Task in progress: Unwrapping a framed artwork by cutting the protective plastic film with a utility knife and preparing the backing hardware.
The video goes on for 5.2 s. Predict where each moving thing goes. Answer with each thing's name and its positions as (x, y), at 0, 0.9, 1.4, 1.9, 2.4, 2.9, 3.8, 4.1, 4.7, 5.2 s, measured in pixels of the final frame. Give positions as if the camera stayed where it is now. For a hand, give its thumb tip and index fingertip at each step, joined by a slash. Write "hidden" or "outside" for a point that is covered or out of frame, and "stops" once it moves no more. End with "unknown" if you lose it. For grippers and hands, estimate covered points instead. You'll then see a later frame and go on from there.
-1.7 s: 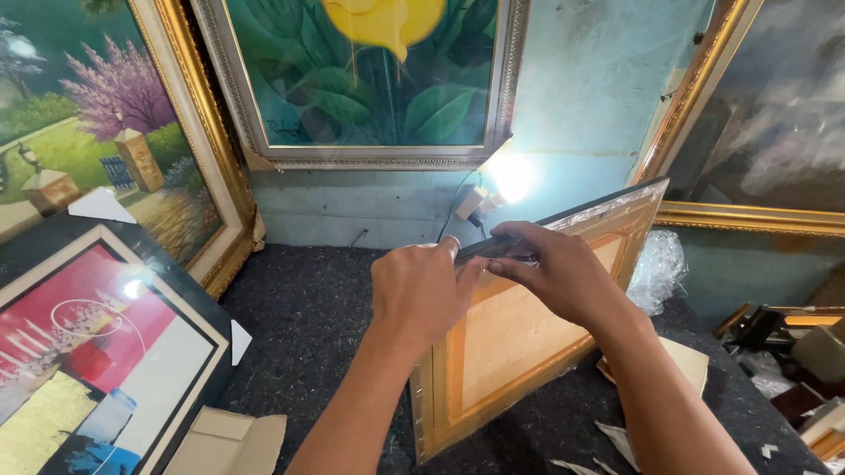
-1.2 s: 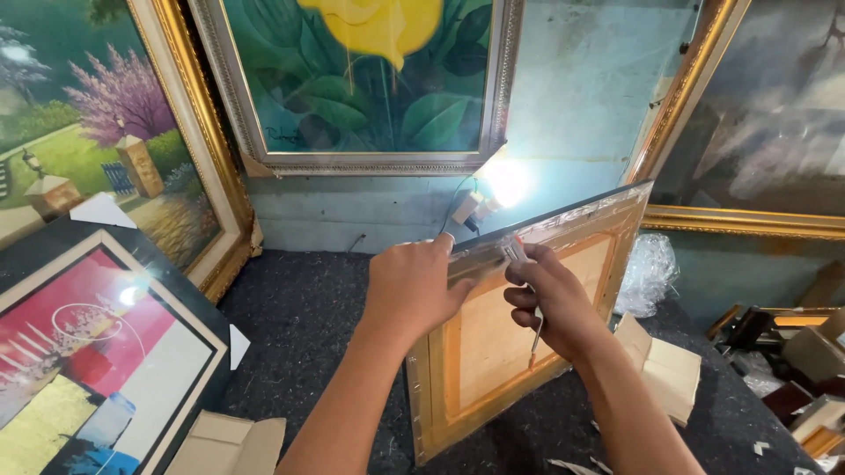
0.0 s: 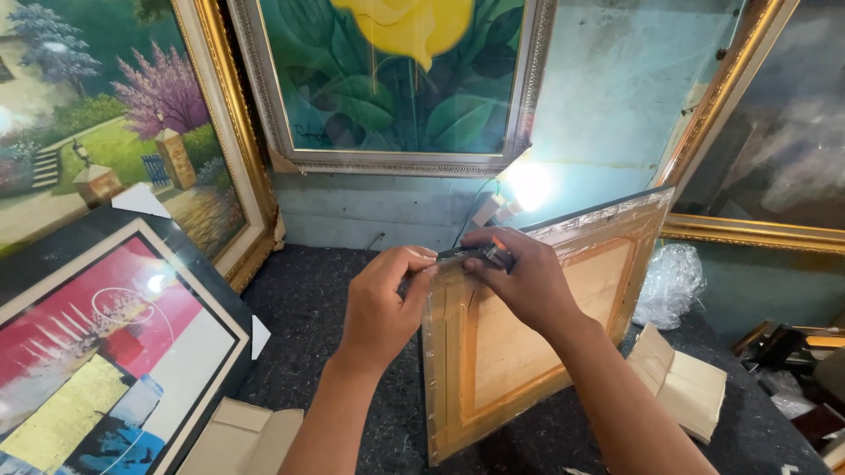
metal stapler with orange tip: (496, 256) (476, 252) (474, 249) (485, 256) (487, 263) (485, 322) (450, 287) (448, 285) (465, 280) (466, 278)
left hand: (432, 265)/(434, 268) (423, 287)/(423, 251) (418, 258)/(414, 262) (429, 270)/(414, 278) (427, 275)/(417, 259) (421, 275)/(413, 254) (424, 280)/(423, 258) (422, 283)/(423, 262) (455, 288)/(437, 280) (451, 283)/(435, 272)
right hand: (468, 264)/(464, 242) (457, 263)/(454, 235) (451, 261)/(450, 235) (457, 268)/(458, 240) (463, 278)/(468, 232) (477, 258)/(460, 289) (443, 292)/(450, 279) (437, 290)/(451, 281) (450, 298)/(460, 253) (450, 291)/(455, 244)

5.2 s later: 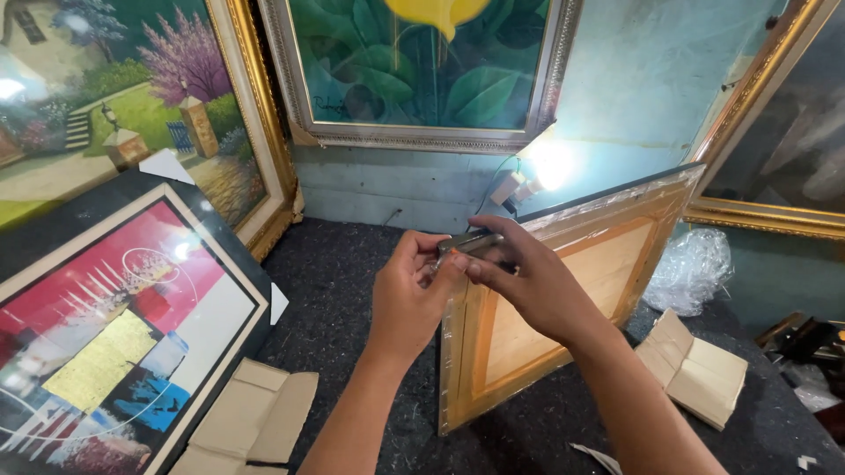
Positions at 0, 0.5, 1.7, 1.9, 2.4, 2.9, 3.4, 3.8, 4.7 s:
metal stapler with orange tip: (481, 253) (510, 277) (479, 265) (477, 265) (477, 264) (475, 262) (444, 291) (504, 267) (496, 296)
left hand: (465, 257)/(449, 246) (452, 248)/(446, 243) (444, 263)/(453, 239) (440, 265)/(454, 242) (464, 261)/(456, 248) (462, 262)/(455, 246) (410, 276)/(455, 234) (438, 250)/(452, 236) (447, 248)/(437, 239)
right hand: (464, 265)/(471, 219) (519, 239)/(493, 242) (481, 270)/(481, 256) (474, 273)/(479, 257) (468, 266)/(476, 257) (472, 265)/(477, 257) (428, 282)/(434, 246) (454, 254)/(452, 251) (524, 232)/(494, 270)

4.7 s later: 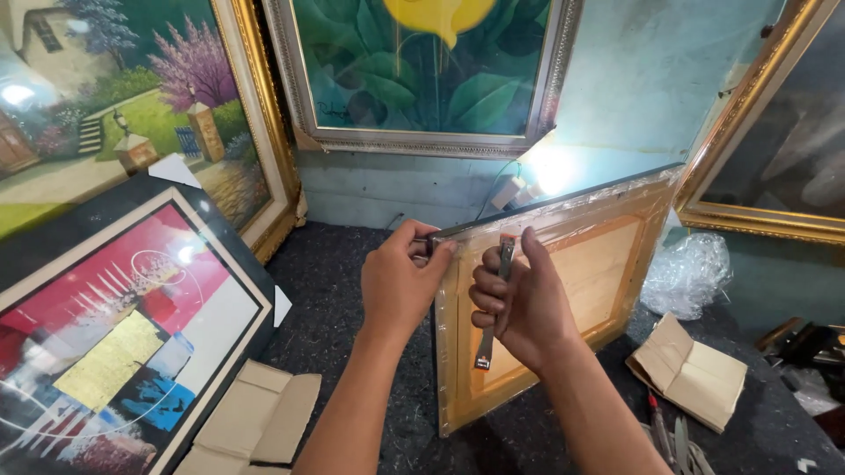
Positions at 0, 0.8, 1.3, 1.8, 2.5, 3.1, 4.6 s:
metal stapler with orange tip: (498, 293) (480, 256) (480, 268) (482, 264) (484, 265) (510, 285) (485, 268)
left hand: (451, 247)/(440, 239) (453, 252)/(446, 243) (457, 249)/(452, 244) (481, 262)/(457, 251) (481, 264)/(458, 248) (457, 253)/(448, 237) (487, 278)/(473, 246)
right hand: (525, 231)/(496, 268) (486, 259)/(474, 253) (478, 269)/(475, 261) (477, 268)/(488, 262) (480, 266)/(487, 266) (511, 254)/(488, 244) (492, 271)/(485, 261)

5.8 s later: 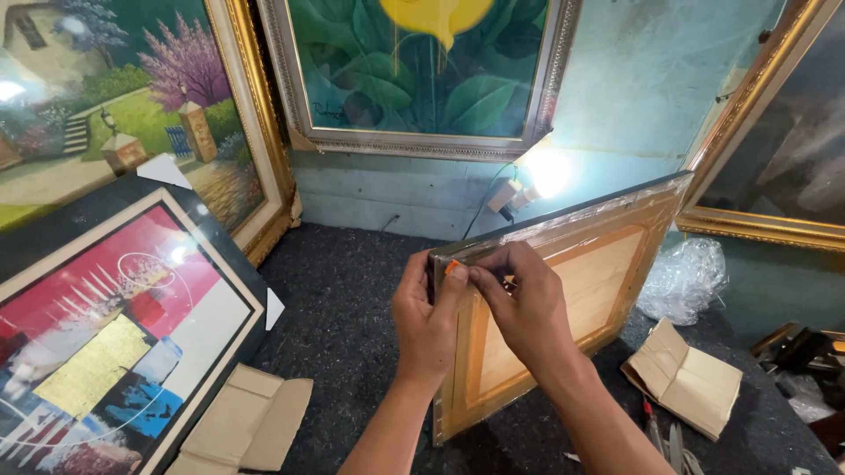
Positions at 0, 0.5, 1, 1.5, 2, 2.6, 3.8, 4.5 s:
plastic-wrapped black-framed artwork: (552, 307) (544, 301) (559, 301) (577, 298) (624, 303) (587, 314) (607, 319) (660, 340)
metal stapler with orange tip: (473, 272) (494, 266) (557, 316) (641, 431) (674, 453) (701, 449) stops
left hand: (468, 268)/(461, 257) (477, 267)/(450, 240) (449, 258)/(453, 267) (454, 248)/(444, 275) (497, 265)/(480, 292) (382, 262)/(427, 276) (616, 389)/(606, 397) (547, 360)/(553, 369)
right hand: (471, 269)/(481, 268) (509, 245)/(480, 246) (554, 293)/(555, 294) (636, 423)/(632, 431) (687, 437)/(678, 437) (833, 343)/(741, 349) (719, 397)/(709, 379) (820, 382)/(814, 387)

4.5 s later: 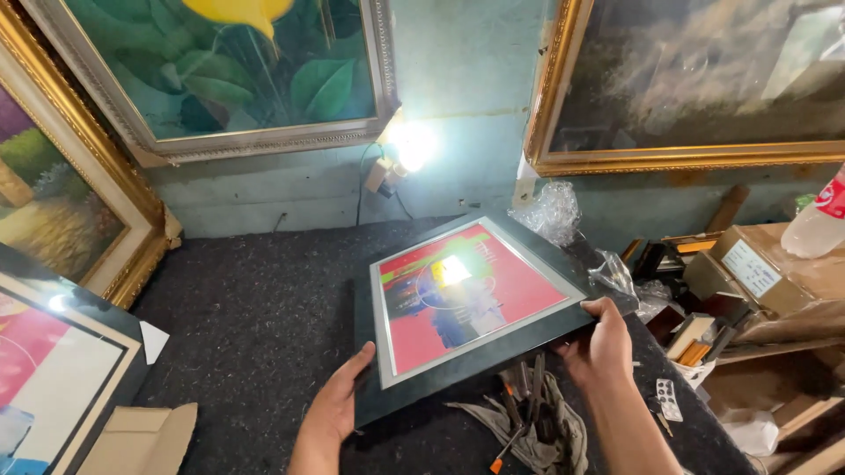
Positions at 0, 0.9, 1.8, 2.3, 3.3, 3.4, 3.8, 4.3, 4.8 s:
plastic-wrapped black-framed artwork: (469, 301) (365, 278) (418, 317) (411, 310) (402, 293) (400, 289) stops
left hand: (372, 343)/(393, 345) (360, 304)/(352, 297) (295, 300)/(291, 302) (240, 283)/(256, 281) (328, 285)/(317, 217) (323, 276)/(321, 218) (314, 252)/(322, 230) (312, 257)/(329, 236) (349, 250)/(328, 236)
right hand: (586, 309)/(584, 313) (393, 321)/(393, 289) (396, 244)/(404, 219) (392, 229)/(400, 208) (371, 235)/(359, 213) (367, 238)/(355, 213) (362, 241)/(354, 221) (360, 230)/(357, 230) (360, 229)/(358, 227)

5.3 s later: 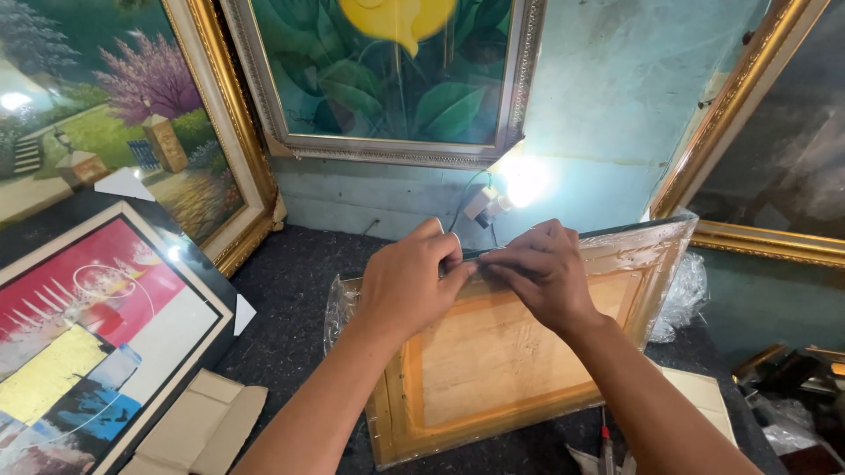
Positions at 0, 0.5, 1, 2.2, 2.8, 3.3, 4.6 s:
plastic-wrapped black-framed artwork: (512, 343) (513, 353) (513, 360) (487, 359) (505, 365) (526, 361) (530, 364)
metal stapler with orange tip: outside outside outside (599, 460) (582, 365) (515, 289) (551, 279)
left hand: (470, 270)/(452, 277) (470, 274)/(463, 259) (484, 284)/(463, 270) (467, 272)/(451, 267) (481, 275)/(463, 265) (485, 287)/(475, 272) (499, 299)/(478, 275)
right hand: (491, 264)/(484, 257) (493, 271)/(509, 259) (504, 274)/(515, 263) outside/(591, 462) (597, 334)/(557, 339) (528, 302)/(530, 285) (543, 299)/(538, 254)

